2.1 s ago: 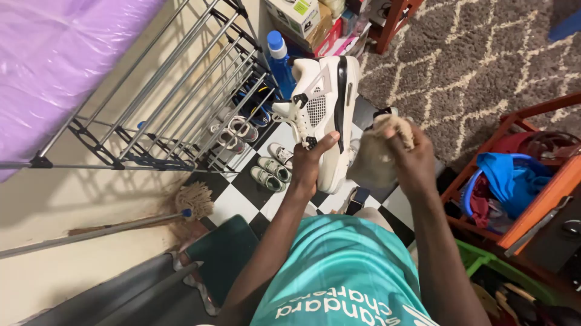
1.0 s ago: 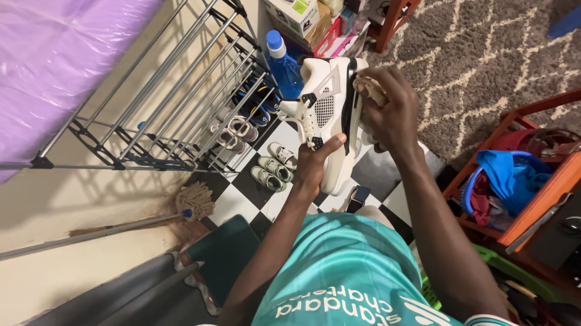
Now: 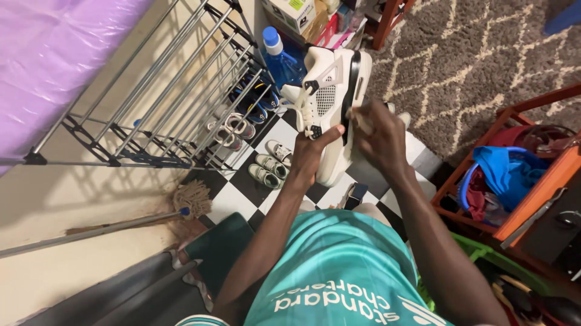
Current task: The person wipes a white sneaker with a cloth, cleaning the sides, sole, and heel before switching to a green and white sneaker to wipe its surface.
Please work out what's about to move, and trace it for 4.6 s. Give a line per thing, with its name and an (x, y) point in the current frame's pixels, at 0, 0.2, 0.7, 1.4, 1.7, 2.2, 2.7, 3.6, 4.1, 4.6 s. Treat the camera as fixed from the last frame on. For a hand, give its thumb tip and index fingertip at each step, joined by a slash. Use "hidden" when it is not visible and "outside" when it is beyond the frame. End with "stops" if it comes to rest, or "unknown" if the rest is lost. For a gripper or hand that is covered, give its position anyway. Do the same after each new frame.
white sneaker with black trim: (332, 110) (329, 109) (332, 110) (329, 113) (340, 114) (344, 122) (324, 108) (320, 105) (323, 98) (330, 96)
beige cleaning cloth: (360, 125) (362, 99) (362, 162) (358, 147) (367, 121) (384, 81) (355, 134) (351, 164) (358, 127) (367, 113)
left hand: (341, 131)/(337, 118) (339, 130)/(334, 118) (338, 128)/(335, 120) (339, 130)/(336, 123) (349, 137)/(345, 127) (354, 142)/(347, 128) (337, 124)/(332, 114) (331, 126)/(326, 115) (333, 121)/(327, 106) (343, 114)/(336, 99)
right hand: (355, 121)/(356, 113) (355, 93)/(359, 94) (352, 147)/(354, 142) (351, 138)/(357, 136) (363, 114)/(369, 112) (382, 73)/(384, 66) (349, 125)/(348, 120) (348, 136)/(348, 128) (352, 124)/(350, 115) (362, 105)/(364, 99)

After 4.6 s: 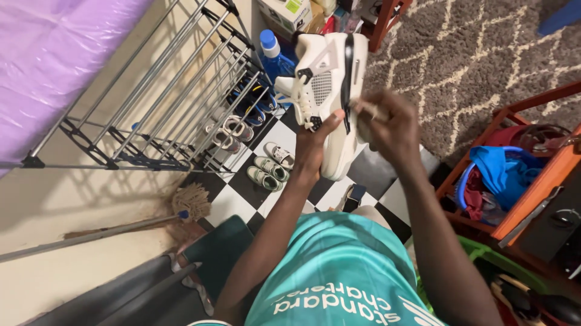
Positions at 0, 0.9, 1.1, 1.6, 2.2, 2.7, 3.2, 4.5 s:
white sneaker with black trim: (329, 100) (333, 99) (352, 106) (344, 109) (338, 113) stops
beige cleaning cloth: (365, 116) (357, 167) (372, 122) (367, 166) (362, 146) (367, 120) (381, 93) (370, 121)
left hand: (341, 117)/(334, 103) (343, 115)/(334, 102) (357, 128)/(349, 109) (350, 131)/(343, 113) (348, 138)/(346, 123) (350, 141)/(348, 125) (356, 149)/(343, 122) (351, 143)/(348, 129)
right hand: (360, 108)/(362, 103) (351, 154)/(358, 141) (363, 118)/(371, 108) (361, 131)/(364, 123) (349, 116)/(348, 109) (361, 95)/(364, 92) (376, 73)/(378, 64) (362, 115)/(362, 106)

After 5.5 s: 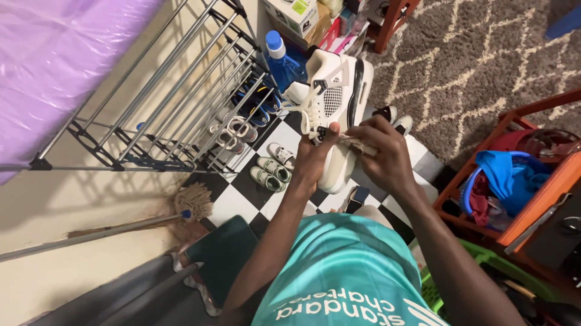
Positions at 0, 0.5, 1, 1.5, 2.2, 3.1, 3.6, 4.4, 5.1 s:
white sneaker with black trim: (336, 110) (318, 103) (324, 104) (314, 100) (313, 114) (316, 114) (319, 115) (337, 111) (337, 125)
beige cleaning cloth: (358, 146) (355, 178) (353, 160) (378, 151) (409, 111) (406, 105) (396, 124) (362, 131) (367, 82)
left hand: (337, 128)/(336, 120) (324, 115)/(318, 105) (331, 121)/(326, 110) (320, 111)/(311, 100) (320, 123)/(310, 113) (322, 124)/(314, 115) (325, 124)/(318, 114) (341, 123)/(337, 114) (342, 142)/(336, 130)
right hand: (351, 144)/(349, 132) (347, 166)/(337, 154) (351, 158)/(342, 144) (371, 126)/(378, 106) (396, 126)/(409, 104) (415, 108)/(426, 95) (399, 128)/(405, 112) (349, 145)/(358, 121) (366, 84)/(364, 76)

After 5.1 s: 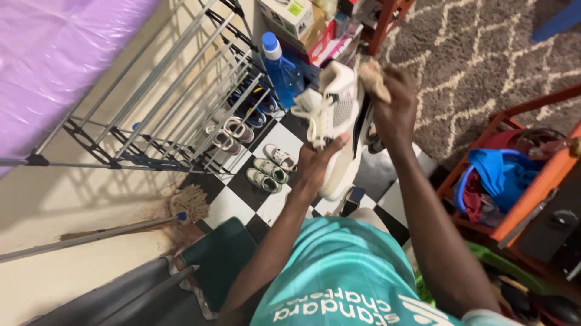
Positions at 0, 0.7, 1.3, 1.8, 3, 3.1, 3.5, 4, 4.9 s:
white sneaker with black trim: (341, 123) (332, 121) (337, 105) (334, 101) (356, 93) (355, 92) (333, 96) (325, 93) (351, 86)
beige cleaning cloth: (372, 81) (380, 141) (361, 144) (353, 140) (394, 147) (390, 148) (387, 138) (365, 150) (354, 129)
left hand: (347, 140)/(341, 129) (332, 132)/(327, 123) (338, 118)/(333, 106) (338, 114)/(336, 104) (299, 105)/(323, 95) (302, 100)/(339, 91) (309, 103)/(336, 90) (298, 98)/(320, 85) (322, 106)/(336, 98)
right hand: (370, 84)/(369, 76) (382, 136)/(376, 130) (360, 154)/(355, 132) (358, 143)/(357, 122) (369, 140)/(375, 115) (380, 140)/(368, 129) (383, 127)/(374, 121) (353, 157)/(353, 141) (352, 136)/(358, 120)

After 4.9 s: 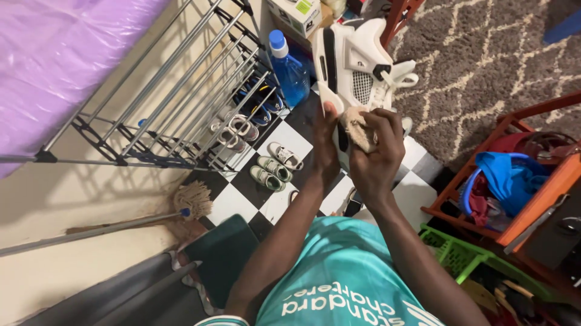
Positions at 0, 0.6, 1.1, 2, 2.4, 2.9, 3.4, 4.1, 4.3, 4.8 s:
white sneaker with black trim: (356, 83) (341, 85) (310, 74) (313, 88) (322, 101) (322, 105) stops
beige cleaning cloth: (358, 128) (349, 152) (370, 135) (365, 138) (401, 122) (389, 126) (399, 119) (406, 135) (408, 128) (362, 132)
left hand: (325, 104)/(340, 95) (325, 102)/(309, 84) (315, 89)/(295, 78) (340, 105)/(315, 94) (344, 119)/(328, 104) (350, 120)/(329, 104) (349, 123)/(337, 111) (336, 116)/(331, 108) (337, 117)/(332, 109) (340, 116)/(339, 113)
right hand: (356, 135)/(362, 119) (345, 159)/(350, 143) (367, 142)/(370, 129) (367, 151)/(369, 136) (395, 136)/(406, 127) (384, 135)/(393, 125) (386, 118)/(402, 110) (422, 115)/(420, 112) (415, 110)/(419, 107) (360, 136)/(362, 118)

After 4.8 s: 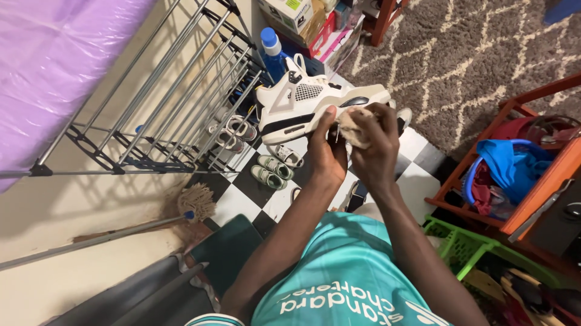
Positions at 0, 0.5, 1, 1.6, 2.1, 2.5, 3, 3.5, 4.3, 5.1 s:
white sneaker with black trim: (316, 102) (320, 103) (321, 103) (332, 84) (331, 74) (325, 84) (328, 84) (326, 84) (325, 83) (335, 86)
beige cleaning cloth: (353, 127) (384, 116) (364, 128) (393, 107) (393, 96) (387, 99) (373, 96) (360, 120) (350, 119) (375, 102)
left hand: (331, 112)/(330, 109) (345, 111)/(331, 102) (347, 114)/(341, 105) (324, 138)/(323, 103) (336, 99)/(327, 80) (337, 109)/(323, 94) (334, 109)/(314, 93) (331, 106)/(315, 91) (329, 106)/(323, 94) (344, 114)/(330, 94)
right hand: (352, 131)/(352, 113) (374, 121)/(379, 106) (364, 128)/(372, 109) (381, 100)/(395, 89) (381, 91)/(388, 85) (383, 100)/(391, 94) (374, 107)/(372, 95) (353, 127)/(352, 115) (355, 119)/(354, 104) (384, 104)/(380, 89)

